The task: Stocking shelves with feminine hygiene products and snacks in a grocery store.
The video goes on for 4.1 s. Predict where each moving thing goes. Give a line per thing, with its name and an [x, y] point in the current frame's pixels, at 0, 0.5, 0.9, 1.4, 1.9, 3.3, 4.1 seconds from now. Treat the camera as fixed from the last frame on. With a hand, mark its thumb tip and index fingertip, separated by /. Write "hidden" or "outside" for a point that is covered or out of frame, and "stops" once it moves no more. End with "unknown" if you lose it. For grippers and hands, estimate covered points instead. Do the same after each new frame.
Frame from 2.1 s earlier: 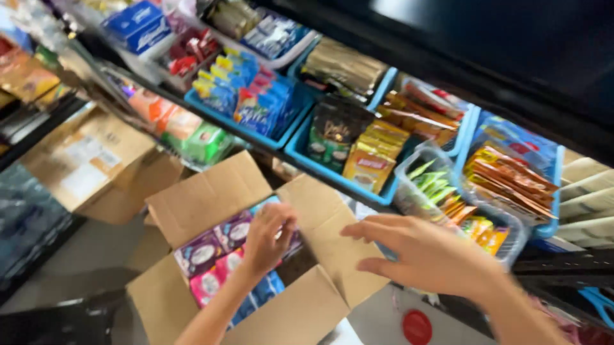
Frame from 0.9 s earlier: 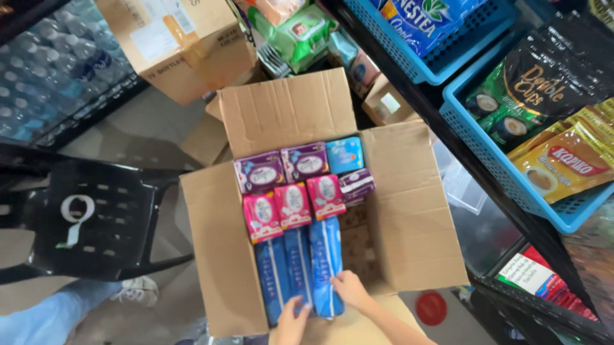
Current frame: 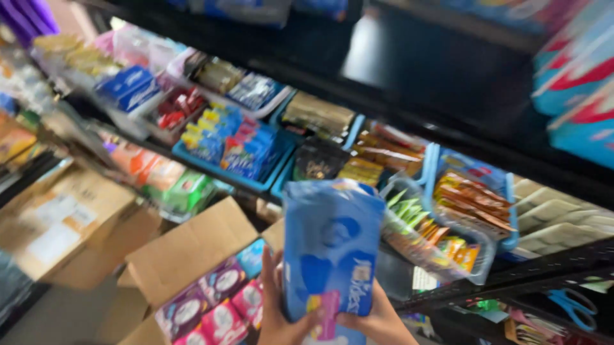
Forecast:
large blue Modess maternity pack: [331, 259] [463, 98] outside outside outside hidden hidden
left hand: [318, 301]/[265, 246] [454, 177]/[414, 118] outside outside outside [279, 302]/[278, 299] outside
right hand: [340, 318]/[347, 269] [493, 200]/[517, 125] outside outside outside [308, 302]/[300, 286] outside

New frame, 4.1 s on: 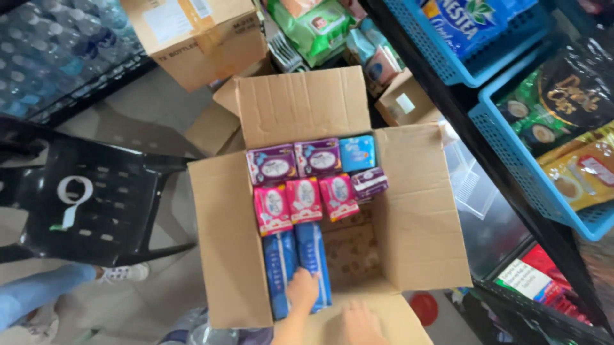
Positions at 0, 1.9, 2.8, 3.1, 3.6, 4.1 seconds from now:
large blue Modess maternity pack: [312, 261] outside hidden hidden hidden hidden
right hand: [347, 323]/[346, 312] outside unknown

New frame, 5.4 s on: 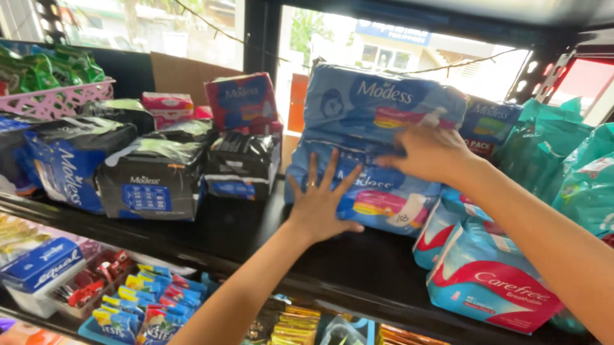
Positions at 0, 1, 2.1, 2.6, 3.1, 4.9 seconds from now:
large blue Modess maternity pack: [384, 107] [367, 110] hidden hidden hidden hidden
left hand: [360, 232]/[361, 167] [373, 229]/[406, 196] outside unknown
right hand: [383, 173]/[398, 141] [381, 135]/[369, 99] outside outside outside outside

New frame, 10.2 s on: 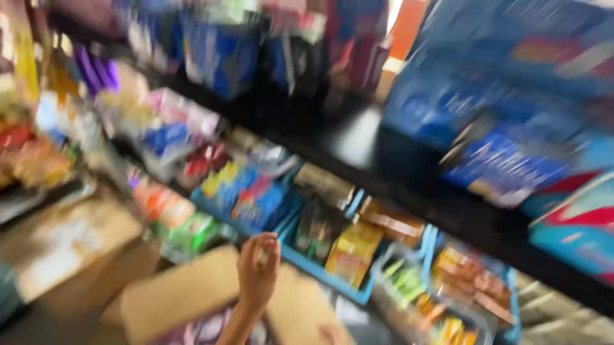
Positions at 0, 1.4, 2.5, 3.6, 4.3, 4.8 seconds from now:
small blue and black Modess pack: [508, 161] [508, 161] [580, 155] outside stops
small blue and black Modess pack: hidden [411, 318] outside outside stops
small blue and black Modess pack: [296, 65] [296, 65] [296, 65] [326, 31] [509, 170] [571, 184]
right hand: [315, 336]/[318, 319] [464, 306]/[422, 271] [534, 183]/[612, 118] [515, 208]/[548, 164] [604, 197]/[612, 114] [560, 173]/[604, 120]

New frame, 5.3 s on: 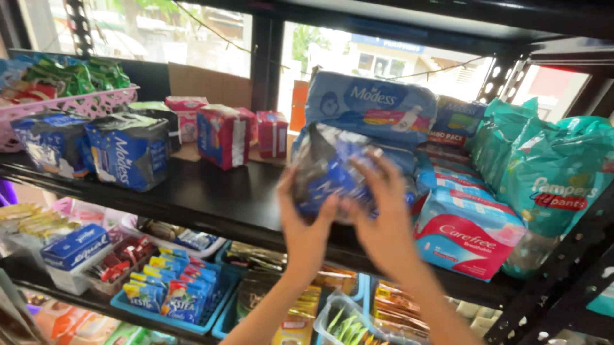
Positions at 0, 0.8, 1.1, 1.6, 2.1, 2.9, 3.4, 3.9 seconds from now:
small blue and black Modess pack: [303, 172] [303, 172] [305, 182] [288, 193] stops
small blue and black Modess pack: [338, 174] [392, 140] [382, 140] [356, 153] [348, 140] [340, 146] stops
small blue and black Modess pack: [129, 150] [129, 150] [129, 150] [129, 150] [135, 147] [313, 131] [306, 139] [280, 127]
left hand: [338, 196]/[303, 167] [373, 158]/[359, 139] [377, 207]/[350, 162] [202, 157]/[166, 124] [168, 165]/[151, 146] [302, 115]/[287, 128] [319, 162]/[286, 130] [254, 148]/[228, 119]
right hand: [344, 202]/[361, 160] [398, 147]/[397, 118] [395, 143]/[392, 121] [380, 159]/[384, 125] [355, 149]/[356, 123] [324, 139]/[324, 98] [325, 140]/[331, 108] [312, 128]/[317, 99]

